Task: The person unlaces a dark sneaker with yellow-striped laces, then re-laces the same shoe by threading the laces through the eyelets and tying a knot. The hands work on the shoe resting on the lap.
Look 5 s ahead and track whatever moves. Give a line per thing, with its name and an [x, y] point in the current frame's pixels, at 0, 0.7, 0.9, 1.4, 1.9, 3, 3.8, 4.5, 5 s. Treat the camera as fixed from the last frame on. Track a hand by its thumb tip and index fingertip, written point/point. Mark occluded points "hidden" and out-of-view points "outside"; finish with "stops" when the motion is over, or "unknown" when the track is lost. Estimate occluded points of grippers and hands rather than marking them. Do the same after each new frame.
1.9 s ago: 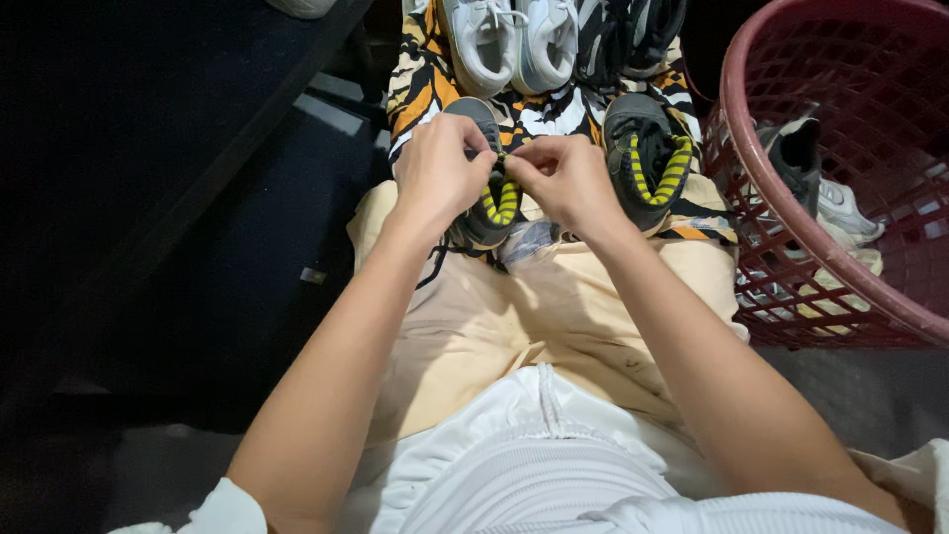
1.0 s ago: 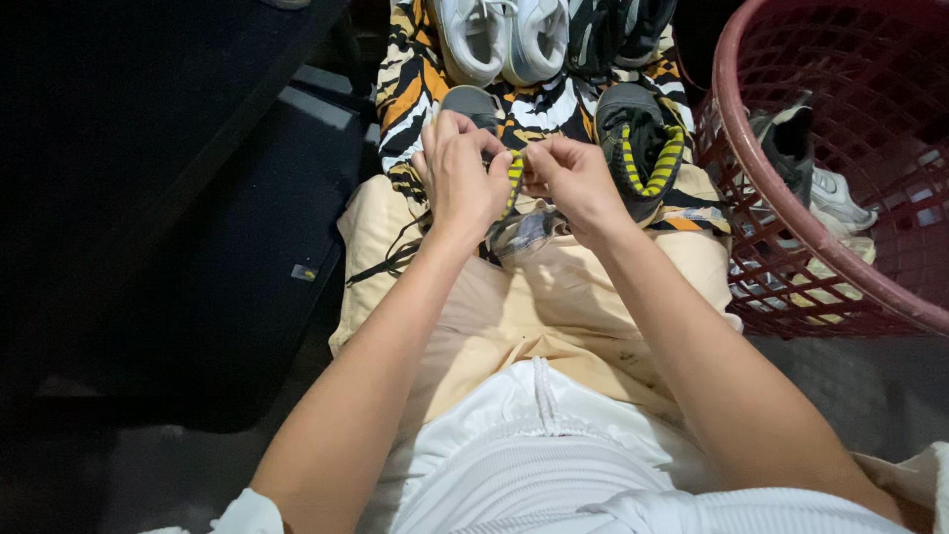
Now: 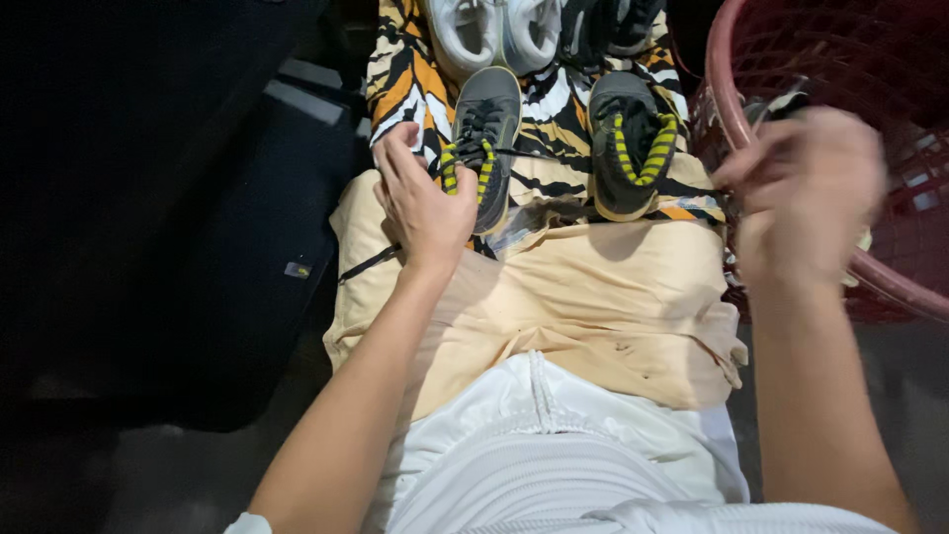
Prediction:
dark sneaker with yellow-striped lining: [480, 151] [502, 146] [509, 144] [525, 144] [498, 213] stops
black shoelace: [486, 141] [503, 155] [509, 160] [507, 145] [499, 157] [474, 171] [478, 178] [479, 122] [485, 122]
left hand: [463, 168]/[415, 127] [482, 180]/[436, 128] [479, 181]/[428, 135] [488, 173]/[464, 144] [483, 172]/[461, 178] [408, 194]/[422, 209] [457, 172]/[446, 177] [489, 75]/[486, 121] [442, 51]/[488, 108]
right hand: [810, 116]/[796, 123] [522, 181]/[529, 180] [555, 192]/[562, 194] [561, 206]/[565, 182] [540, 181]/[536, 185] [563, 216]/[548, 221] [561, 132]/[556, 129] [451, 163]/[468, 185] [506, 39]/[483, 56]

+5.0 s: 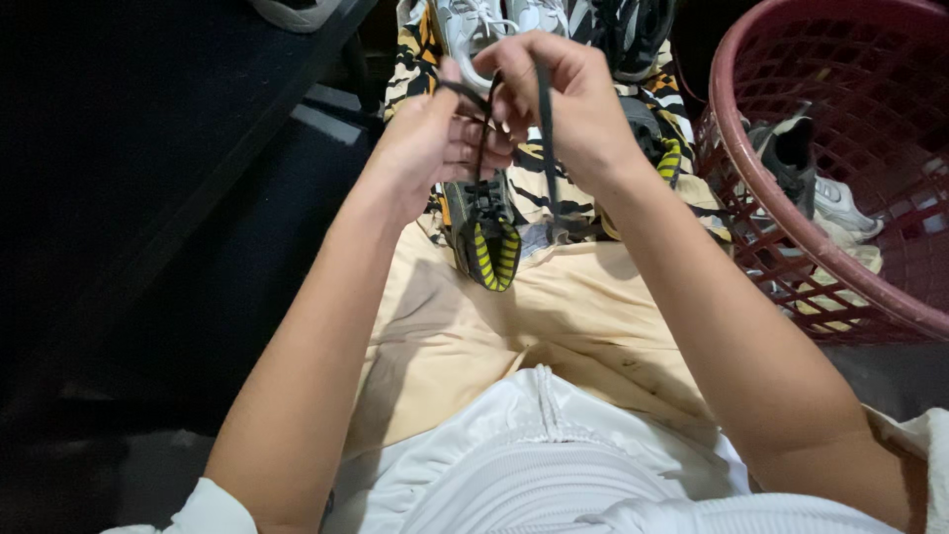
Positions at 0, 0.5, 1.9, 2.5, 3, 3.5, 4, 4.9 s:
dark sneaker with yellow-striped lining: [483, 223] [483, 223] [483, 223] [483, 223] [483, 223] [483, 223] [483, 223] [466, 193]
black shoelace: [486, 133] [472, 136] [470, 168] [479, 183] [483, 188] [490, 235] [496, 237] [482, 203]
left hand: [446, 67]/[491, 121] [378, 23]/[457, 88] [448, 107]/[464, 118] [456, 153]/[463, 155] [460, 154]/[468, 156] [374, 233]/[351, 192] [477, 248]/[468, 238] [475, 213]/[449, 213]
right hand: [505, 55]/[485, 71] [514, 80]/[488, 136] [487, 148]/[491, 93] [530, 218]/[535, 222] [512, 216]/[520, 209] [640, 251]/[650, 245] [529, 250]/[530, 234] [494, 225]/[508, 238]

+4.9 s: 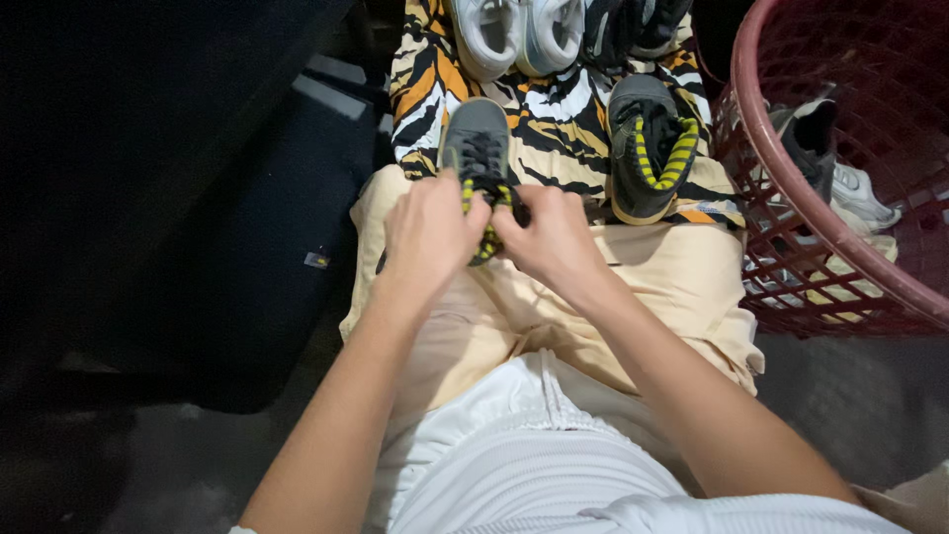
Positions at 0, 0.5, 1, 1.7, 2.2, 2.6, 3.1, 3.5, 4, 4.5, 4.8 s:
dark sneaker with yellow-striped lining: [477, 175] [464, 176] [458, 194] stops
black shoelace: [486, 187] [470, 172] [474, 174] [466, 162] [467, 154] [481, 121] [484, 125] [493, 143] [476, 152] [477, 162] [478, 182]
left hand: [479, 197]/[451, 196] [461, 187]/[436, 193] [431, 170]/[425, 171] [396, 156]/[409, 175] [368, 77]/[396, 107] [463, 89]/[478, 87] [490, 107]/[499, 115] [496, 127]/[513, 106] [479, 125]/[489, 137] [453, 98]/[451, 122] [455, 111]/[444, 116]
right hand: [498, 209]/[512, 224] [489, 200]/[496, 202] [537, 163]/[527, 187] [547, 174]/[521, 191] [583, 110]/[560, 135] [516, 115]/[498, 98] [502, 121]/[492, 113] [513, 110]/[511, 121] [493, 163]/[487, 118] [532, 195]/[524, 181] [528, 265]/[518, 258]

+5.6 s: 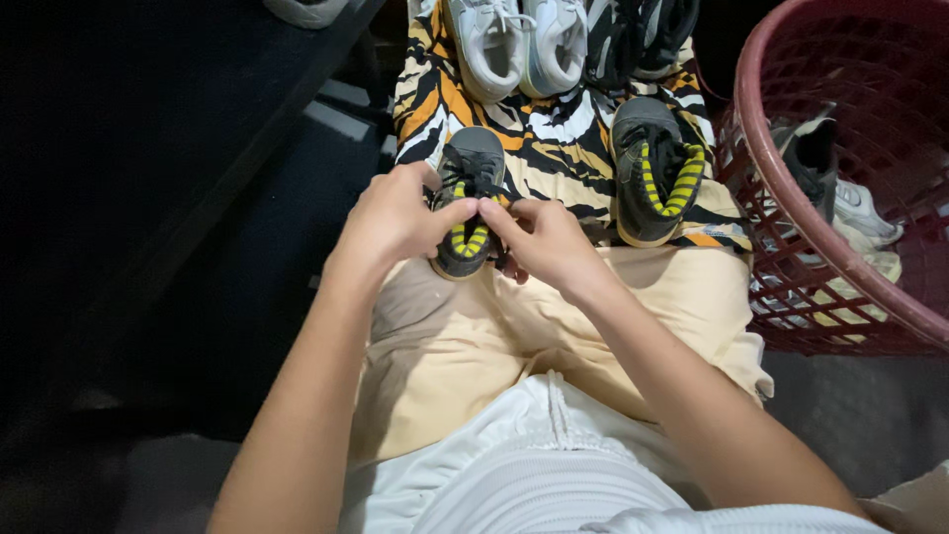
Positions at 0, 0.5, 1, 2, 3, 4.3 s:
dark sneaker with yellow-striped lining: [469, 200] [501, 177] [593, 148] [574, 169] [585, 156] [585, 156]
dark sneaker with yellow-striped lining: [655, 171] [655, 171] [671, 169] [670, 140] [447, 228] [477, 201]
black shoelace: [472, 178] [584, 139] stops
left hand: [467, 207]/[432, 199] [489, 181]/[466, 181] [573, 163]/[551, 162] [541, 158]/[529, 162] [442, 218]/[424, 189] [487, 192]/[472, 170]
right hand: [484, 208]/[490, 238] [587, 178]/[587, 174] [660, 177]/[695, 184] [689, 154]/[701, 170] [523, 196]/[524, 199] [540, 189]/[540, 160]

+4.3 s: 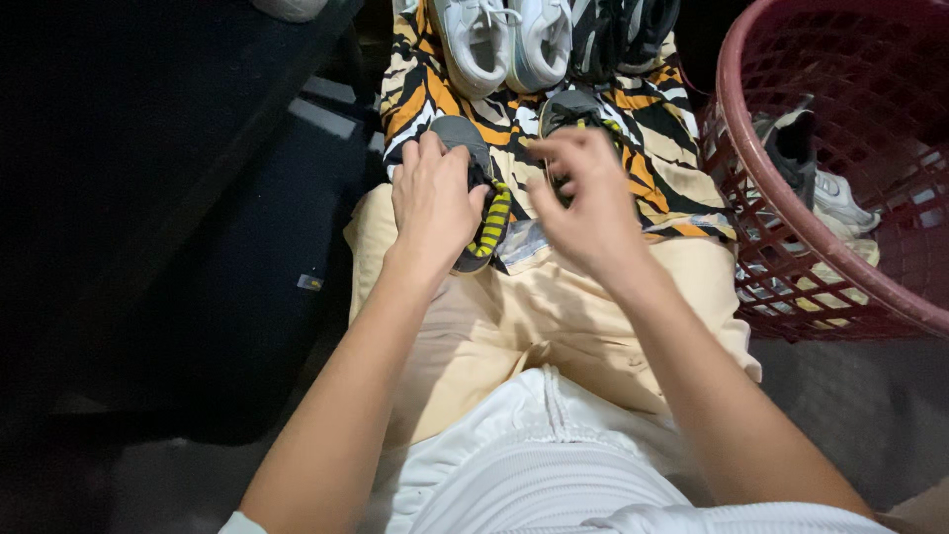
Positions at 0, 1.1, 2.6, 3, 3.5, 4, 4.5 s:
black shoelace: hidden [669, 266] [723, 194] [638, 267] [642, 268] [638, 273] [633, 282]
left hand: [481, 187]/[465, 165] [516, 120]/[521, 141] [576, 122]/[569, 135] [632, 132]/[621, 147] [644, 173]/[624, 191] [602, 183]/[595, 190] [600, 206]/[589, 209]
right hand: [534, 183]/[534, 154] [690, 227]/[685, 215] [853, 124]/[821, 131] [657, 180]/[635, 163] [690, 165]/[669, 175] [680, 198]/[663, 197] [656, 240]/[647, 214]

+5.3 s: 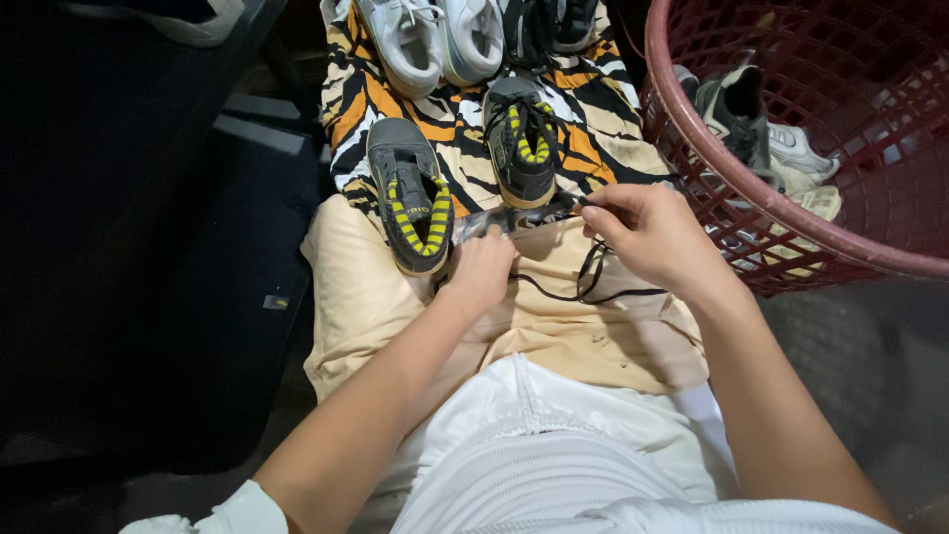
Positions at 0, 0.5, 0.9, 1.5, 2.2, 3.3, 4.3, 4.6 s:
black shoelace: [587, 273] [580, 262] [562, 242] [529, 184] [467, 144] [456, 140] [477, 180] [497, 196]
left hand: [493, 272]/[498, 265] [549, 177]/[549, 170] [543, 149]/[547, 144] [426, 78]/[444, 88] [196, 27]/[236, 43] unknown
right hand: [587, 216]/[586, 214] [595, 172]/[595, 157] [558, 154]/[557, 134] [518, 186]/[507, 176] [618, 195]/[607, 226] [620, 259]/[609, 231] [608, 254]/[596, 236] [617, 261]/[604, 245]

